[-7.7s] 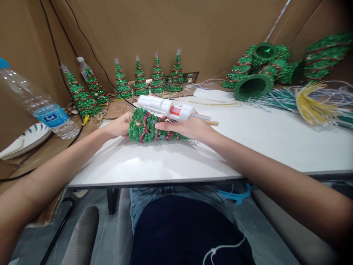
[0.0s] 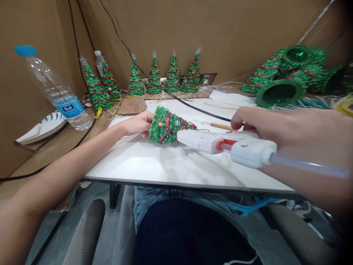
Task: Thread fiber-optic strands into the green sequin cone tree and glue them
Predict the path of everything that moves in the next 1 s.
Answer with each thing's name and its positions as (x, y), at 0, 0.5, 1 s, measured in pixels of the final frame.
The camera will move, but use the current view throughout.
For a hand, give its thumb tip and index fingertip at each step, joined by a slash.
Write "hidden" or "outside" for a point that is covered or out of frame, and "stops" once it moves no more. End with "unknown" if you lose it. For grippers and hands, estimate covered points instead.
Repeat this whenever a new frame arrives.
green sequin cone tree with red garland: (170, 127) (175, 129) (177, 128)
white hot glue gun: (225, 146) (250, 128) (217, 116)
left hand: (164, 135)/(154, 135) (168, 135)/(153, 135) (171, 135)/(157, 134)
right hand: (239, 148)/(239, 133) (221, 132)/(229, 133) (197, 129)/(200, 129)

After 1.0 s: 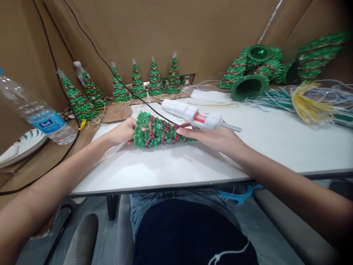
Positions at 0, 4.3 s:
white hot glue gun: (193, 116) (201, 148)
right hand: (177, 130)/(181, 129) (217, 139)/(211, 134)

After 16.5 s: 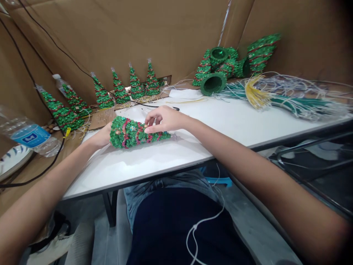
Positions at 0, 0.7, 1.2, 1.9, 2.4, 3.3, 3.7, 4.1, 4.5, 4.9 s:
left hand: (129, 137)/(132, 131) (128, 134)/(132, 130) (128, 139)/(129, 133) (128, 138)/(123, 139) (129, 137)/(121, 141) (129, 137)/(121, 140) (129, 139)/(120, 140) (128, 136)/(122, 137) (128, 134)/(124, 136) (129, 134)/(124, 135)
right hand: (145, 133)/(147, 127) (145, 127)/(146, 127) (147, 136)/(145, 127) (149, 141)/(141, 125) (149, 139)/(142, 123) stops

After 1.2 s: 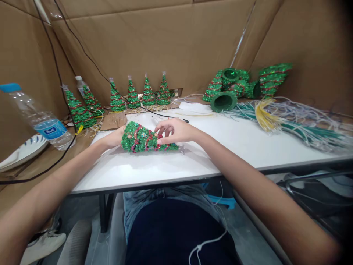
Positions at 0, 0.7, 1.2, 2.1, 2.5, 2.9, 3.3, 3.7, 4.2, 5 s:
left hand: (138, 144)/(140, 138) (139, 143)/(133, 143) (140, 143)/(130, 144) (140, 142)/(131, 143) (139, 144)/(131, 144) (139, 141)/(132, 141) (139, 139)/(134, 140) (139, 139)/(134, 140) (140, 139)/(136, 139) (136, 140)/(130, 141)

